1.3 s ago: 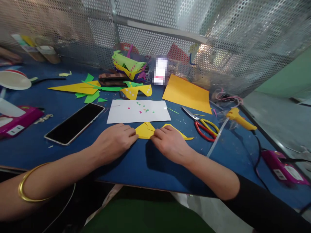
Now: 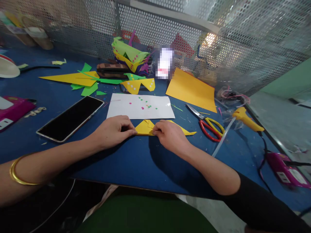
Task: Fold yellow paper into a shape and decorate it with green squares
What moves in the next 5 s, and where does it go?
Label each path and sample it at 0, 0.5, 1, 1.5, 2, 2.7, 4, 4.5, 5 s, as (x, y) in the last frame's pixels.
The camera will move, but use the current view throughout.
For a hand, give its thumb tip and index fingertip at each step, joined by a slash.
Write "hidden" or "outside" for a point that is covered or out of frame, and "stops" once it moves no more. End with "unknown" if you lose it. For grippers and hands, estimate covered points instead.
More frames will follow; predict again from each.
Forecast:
left hand: (136, 130)/(133, 135) (135, 128)/(129, 132) (145, 146)/(146, 138) (135, 143)/(137, 136) (128, 145)/(126, 133) (149, 132)/(150, 133) (158, 140)/(160, 136) (158, 145)/(162, 135) (160, 145)/(165, 135)
right hand: (157, 131)/(154, 135) (157, 131)/(156, 128) (157, 131)/(156, 131) (157, 131)/(156, 130) (157, 130)/(156, 130) (161, 132)/(159, 131) (170, 130)/(172, 128) (171, 131)/(171, 127) (175, 131)/(176, 129)

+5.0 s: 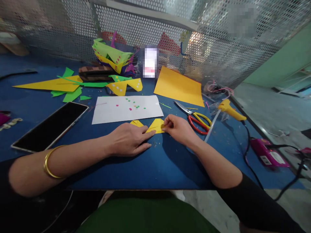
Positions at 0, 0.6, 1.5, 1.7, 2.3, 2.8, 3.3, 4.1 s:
left hand: (150, 144)/(154, 134) (148, 145)/(154, 133) (158, 133)/(161, 133) (157, 133)/(161, 133) (158, 135)/(165, 131) (160, 136)/(167, 130) (163, 140)/(167, 131) (162, 139)/(169, 130)
right hand: (165, 129)/(165, 127) (168, 129)/(168, 127) (168, 128)/(169, 126) (171, 128)/(171, 126) (172, 127)/(173, 125) (172, 128)/(173, 123) (176, 125)/(181, 124) (178, 127)/(176, 129)

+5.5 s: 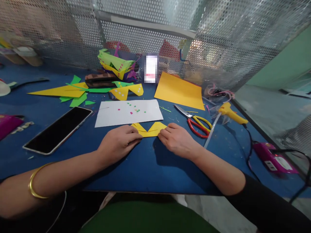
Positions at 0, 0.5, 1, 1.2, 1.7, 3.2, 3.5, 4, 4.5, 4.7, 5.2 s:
left hand: (140, 138)/(142, 139) (141, 137)/(138, 139) (142, 136)/(141, 137) (142, 135)/(141, 137) (143, 136)/(141, 140) (143, 134)/(148, 133) (146, 141)/(152, 139) (146, 144)/(152, 138) (152, 148)/(160, 139) (152, 149)/(160, 139) (157, 147)/(164, 136)
right hand: (159, 137)/(163, 139) (156, 135)/(158, 137) (154, 132)/(154, 135) (152, 133)/(153, 135) (154, 135)/(153, 139) (159, 134)/(157, 129) (161, 132)/(161, 130) (165, 134)/(165, 129) (166, 133)/(167, 132) (169, 134)/(169, 130) (168, 133)/(170, 130)

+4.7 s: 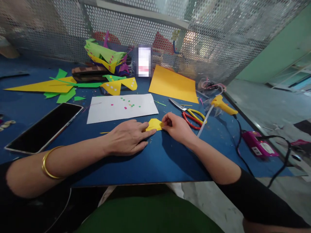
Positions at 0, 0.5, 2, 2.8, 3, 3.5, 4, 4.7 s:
folded yellow paper: (148, 127) (148, 126) (148, 127) (147, 126) (148, 127) (144, 128) (139, 129) (137, 129)
left hand: (148, 143)/(156, 133) (153, 140)/(160, 130) (155, 141)/(159, 131) (153, 142)/(159, 129) (153, 143)/(159, 130) (131, 129)/(134, 130) (132, 131)/(130, 135) (126, 131)/(121, 134)
right hand: (164, 127)/(164, 123) (164, 127)/(165, 124) (160, 109)/(157, 110) (171, 110)/(167, 112) (169, 112)/(164, 111) (159, 136)/(147, 129) (144, 140)/(137, 134) (140, 135)/(142, 137)

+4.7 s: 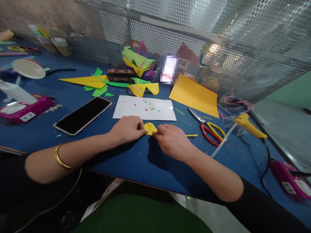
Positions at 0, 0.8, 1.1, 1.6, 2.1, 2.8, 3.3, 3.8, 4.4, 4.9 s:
folded yellow paper: (155, 131) (154, 128) (161, 122) (173, 125) (173, 127) (171, 127) (170, 125) (171, 127) (171, 126) (170, 124)
left hand: (145, 130)/(140, 133) (147, 133)/(146, 132) (156, 118)/(156, 120) (160, 119)/(161, 122) (160, 120)/(161, 123) (164, 122)/(160, 125) (163, 119)/(162, 125) (166, 121)/(165, 124) (166, 121)/(167, 123) (163, 117)/(160, 120)
right hand: (157, 137)/(157, 139) (156, 132)/(157, 136) (166, 118)/(164, 120) (173, 116)/(173, 122) (175, 119)/(173, 121) (173, 120)/(172, 124) (173, 119)/(173, 123) (171, 122)/(173, 128) (176, 120)/(175, 125) (177, 118)/(177, 123)

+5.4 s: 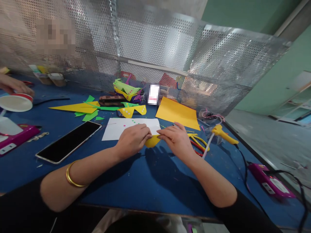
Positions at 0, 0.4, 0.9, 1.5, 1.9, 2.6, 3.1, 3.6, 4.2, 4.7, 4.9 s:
folded yellow paper: (155, 139) (154, 140) (153, 138) (156, 134) (153, 140) (151, 139) (151, 136) (149, 136) (147, 139) (149, 140) (150, 141)
right hand: (159, 134)/(157, 135) (158, 136)/(160, 140) (160, 133)/(161, 138) (163, 131)/(161, 132) (159, 135)/(156, 138) (159, 134)/(158, 137) (162, 132)/(162, 137) (162, 131)/(162, 135) (161, 133)/(161, 138) (161, 130)/(162, 134) (163, 130)/(165, 135)

